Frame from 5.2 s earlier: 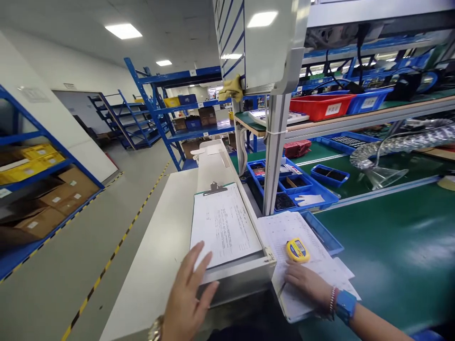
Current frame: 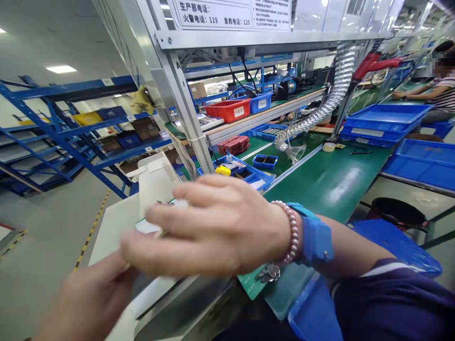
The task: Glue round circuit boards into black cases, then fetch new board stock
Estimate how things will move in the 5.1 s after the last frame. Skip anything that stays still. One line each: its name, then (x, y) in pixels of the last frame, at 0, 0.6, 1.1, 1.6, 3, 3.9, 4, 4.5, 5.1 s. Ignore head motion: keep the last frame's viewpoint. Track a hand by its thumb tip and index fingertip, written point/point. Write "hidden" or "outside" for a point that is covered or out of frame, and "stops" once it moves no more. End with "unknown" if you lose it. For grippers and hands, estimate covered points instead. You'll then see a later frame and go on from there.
stack of printed paper forms: (167, 216) outside outside outside outside outside outside outside outside
right hand: (176, 234)/(158, 240) (68, 275)/(83, 276) outside/(5, 312) (27, 275)/(46, 272) outside/(23, 312) outside/(21, 314) outside/(26, 313) stops

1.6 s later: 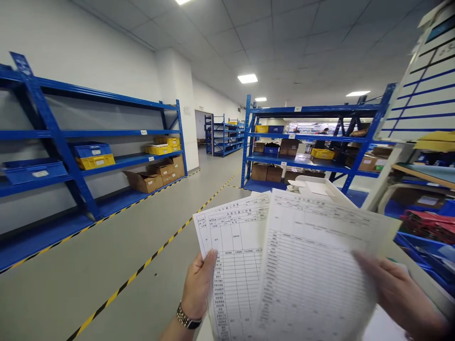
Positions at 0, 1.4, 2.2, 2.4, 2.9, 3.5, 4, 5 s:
stack of printed paper forms: (288, 270) (273, 259) (271, 260) (271, 258) (271, 258) (272, 259) stops
left hand: (214, 251)/(218, 241) (232, 247)/(226, 228) (231, 248)/(225, 228) (232, 247)/(227, 229) (230, 246)/(225, 228) stops
right hand: (351, 254)/(343, 256) (315, 264)/(305, 265) (315, 264)/(303, 265) (315, 262)/(303, 266) (315, 263)/(303, 266) (316, 263)/(302, 265) stops

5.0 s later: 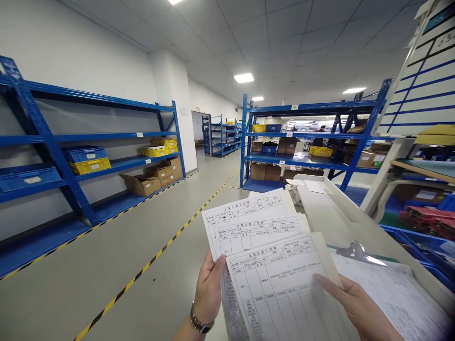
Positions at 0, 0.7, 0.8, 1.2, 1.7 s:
stack of printed paper forms: (270, 270) (271, 270) (271, 270) (267, 269) (271, 283)
right hand: (319, 273)/(301, 272) (318, 273)/(301, 276) (318, 272)/(302, 274) (313, 278)/(298, 281) (317, 289)/(303, 275)

